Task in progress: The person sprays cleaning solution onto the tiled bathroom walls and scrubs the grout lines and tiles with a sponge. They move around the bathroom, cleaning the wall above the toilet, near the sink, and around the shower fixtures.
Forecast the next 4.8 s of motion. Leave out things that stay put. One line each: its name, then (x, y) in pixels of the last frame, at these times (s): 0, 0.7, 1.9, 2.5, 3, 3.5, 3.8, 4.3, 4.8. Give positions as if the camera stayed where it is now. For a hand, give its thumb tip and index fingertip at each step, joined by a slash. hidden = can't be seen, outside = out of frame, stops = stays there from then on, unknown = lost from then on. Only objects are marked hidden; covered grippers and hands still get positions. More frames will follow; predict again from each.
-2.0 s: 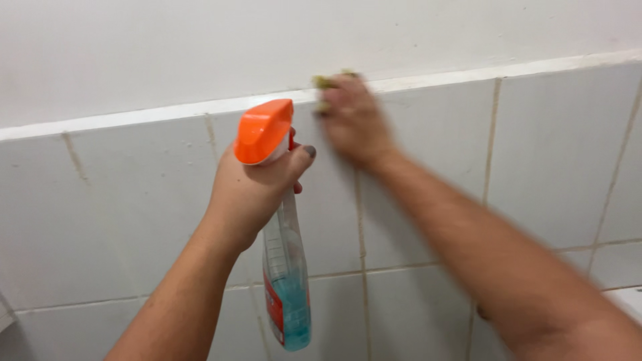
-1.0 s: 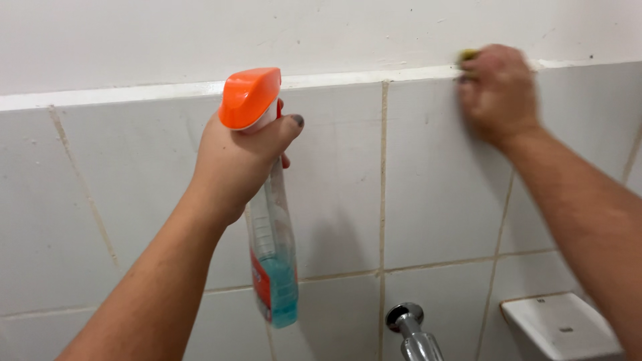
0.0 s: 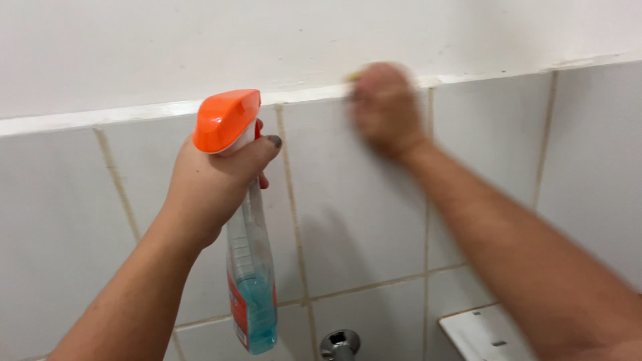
spray bottle with orange nozzle: (246, 221) (167, 259) outside outside outside outside outside outside outside
yellow and green sponge: (357, 78) (407, 69) (169, 88) outside outside outside outside outside hidden
left hand: (274, 145)/(259, 143) (190, 167)/(177, 166) outside outside outside outside outside outside outside
right hand: (363, 96)/(362, 93) (417, 99)/(416, 57) (169, 119)/(165, 106) outside outside outside outside outside outside

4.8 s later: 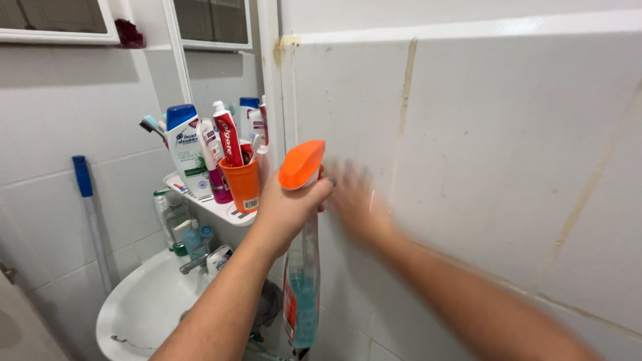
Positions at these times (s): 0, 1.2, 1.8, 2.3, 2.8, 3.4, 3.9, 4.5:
spray bottle with orange nozzle: (305, 249) (274, 247) (268, 245) (271, 247) (304, 260) (322, 258) (354, 264) (367, 259)
yellow and green sponge: hidden (302, 112) (289, 115) (330, 89) (400, 173) (425, 218) (440, 260) (455, 250)
left hand: (332, 182)/(324, 177) (287, 188)/(282, 182) (279, 187)/(275, 180) (293, 189)/(287, 182) (346, 198)/(336, 195) (370, 197)/(361, 188) (403, 205)/(392, 201) (411, 199)/(403, 189)
right hand: (350, 211)/(333, 181) (312, 148)/(305, 120) (303, 143)/(296, 122) (348, 127)/(337, 109) (430, 198)/(411, 178) (454, 240)/(430, 214) (465, 272)/(434, 244) (480, 265)/(455, 236)

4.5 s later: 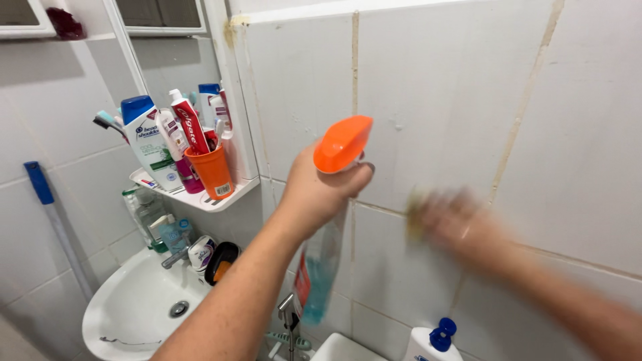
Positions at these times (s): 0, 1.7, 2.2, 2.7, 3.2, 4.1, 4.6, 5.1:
spray bottle with orange nozzle: (327, 233) (247, 253) (258, 265) (322, 247) (434, 235) (441, 241) (484, 259) (626, 240)
yellow and green sponge: (419, 214) (271, 143) (320, 259) (378, 227) (562, 59) (532, 209) (505, 202) outside
left hand: (365, 167)/(358, 158) (260, 213)/(255, 204) (280, 226)/(277, 220) (357, 196)/(351, 187) (488, 172)/(471, 165) (499, 179)/(486, 168) (541, 195)/(531, 183) outside
right hand: (443, 226)/(418, 200) (296, 162)/(286, 142) (335, 272)/(315, 258) (389, 247)/(366, 228) (557, 105)/(562, 62) (553, 238)/(524, 208) (513, 231)/(494, 204) outside

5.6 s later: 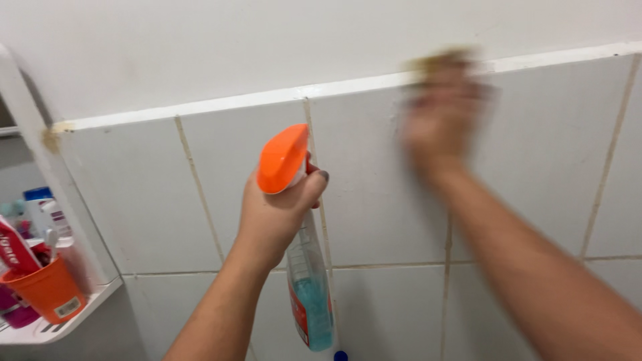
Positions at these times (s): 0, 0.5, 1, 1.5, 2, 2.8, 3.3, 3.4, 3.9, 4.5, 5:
spray bottle with orange nozzle: (303, 243) (291, 248) (276, 250) (277, 247) (308, 252) (331, 287) (368, 342) (377, 340) (382, 348) (426, 295) (392, 305)
yellow and green sponge: (439, 64) (433, 107) (294, 109) (301, 108) (460, 126) (420, 147) (526, 158) (510, 149) (478, 167) (529, 153) (426, 269)
left hand: (322, 177)/(314, 170) (308, 181)/(298, 168) (288, 178)/(277, 161) (297, 176)/(289, 171) (329, 193)/(321, 187) (350, 226)/(342, 221) (381, 285)/(371, 278) (390, 286)/(379, 277) (396, 287)/(384, 278) (458, 234)/(441, 222) (402, 247)/(389, 235)
right hand: (419, 96)/(442, 45) (420, 134)/(434, 89) (313, 133)/(296, 105) (300, 150)/(301, 109) (472, 166)/(463, 143) (409, 183)/(421, 145) (516, 186)/(524, 162) (496, 175)/(509, 151) (488, 199)/(479, 165) (535, 184)/(537, 147) (447, 278)/(417, 267)

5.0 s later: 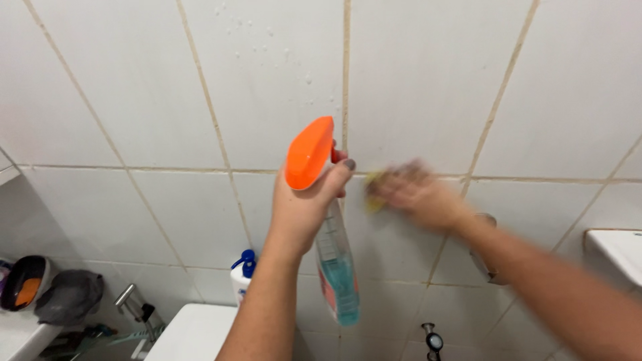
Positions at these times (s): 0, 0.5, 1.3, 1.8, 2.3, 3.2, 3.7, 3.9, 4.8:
spray bottle with orange nozzle: (330, 229) (329, 233) (372, 220) (352, 238) (317, 268) (361, 305) (378, 318) (384, 308) (390, 314)
yellow and green sponge: (379, 190) (360, 189) (502, 62) (639, 31) (389, 248) (400, 250) (432, 274) (431, 232) (436, 244)
left hand: (349, 165)/(338, 150) (344, 173)/(333, 152) (399, 159)/(385, 137) (370, 180)/(359, 164) (336, 226)/(326, 206) (385, 272)/(379, 261) (413, 279)/(403, 265) (418, 272)/(406, 256) (427, 275)/(417, 259)
right hand: (398, 201)/(371, 187) (379, 202)/(355, 187) (479, 111)/(493, 64) (605, 72)/outside (396, 256)/(398, 234) (404, 263)/(418, 249) (436, 261)/(447, 255) (422, 244)/(433, 238) (434, 259)/(440, 254)

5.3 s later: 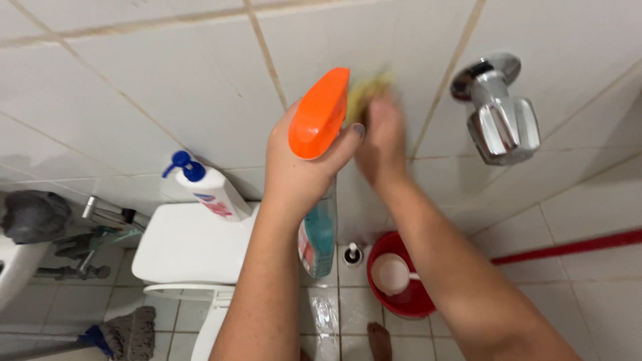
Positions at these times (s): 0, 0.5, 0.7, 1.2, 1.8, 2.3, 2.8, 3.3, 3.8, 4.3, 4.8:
spray bottle with orange nozzle: (320, 201) (289, 207) (282, 215) (281, 213) (281, 202) (263, 208) (235, 224) (262, 221) (290, 224) (328, 214) (314, 187)
yellow and green sponge: (368, 92) (340, 13) (354, 158) (336, 96) (336, 97) (337, 86) (337, 74) (355, 157) (367, 146) (400, 123) hidden
left hand: (357, 133)/(340, 110) (309, 138)/(294, 125) (303, 146)/(289, 137) (308, 154)/(296, 133) (301, 143)/(289, 125) (282, 143)/(268, 124) (260, 153)/(245, 132) (281, 157)/(270, 140) (335, 156)/(323, 131) (390, 151)/(375, 120) (397, 98)/(381, 72)
right hand: (363, 115)/(364, 108) (354, 43)/(362, 22) (343, 170)/(339, 162) (322, 132)/(319, 120) (319, 135)/(314, 125) outside (359, 83)/(337, 49) (368, 167)/(352, 151) (360, 164)/(353, 142) (391, 133)/(396, 119) (371, 84)/(376, 80)

